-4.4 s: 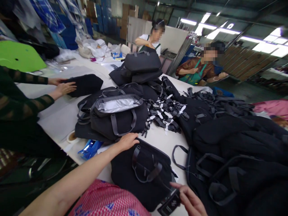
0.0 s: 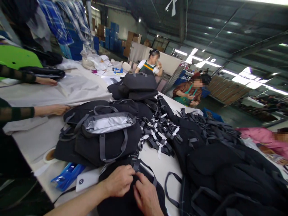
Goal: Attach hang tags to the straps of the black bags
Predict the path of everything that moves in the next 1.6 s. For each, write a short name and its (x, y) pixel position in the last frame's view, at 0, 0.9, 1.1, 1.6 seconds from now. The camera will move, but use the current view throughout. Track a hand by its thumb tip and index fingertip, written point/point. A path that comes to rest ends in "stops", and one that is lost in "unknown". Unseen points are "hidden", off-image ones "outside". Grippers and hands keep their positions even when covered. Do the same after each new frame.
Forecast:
black bag with gray straps and silver lining: (131, 190) (131, 197) stops
right hand: (137, 186)/(134, 189) (139, 182)/(137, 181) (138, 183)/(136, 184) (138, 184)/(135, 184)

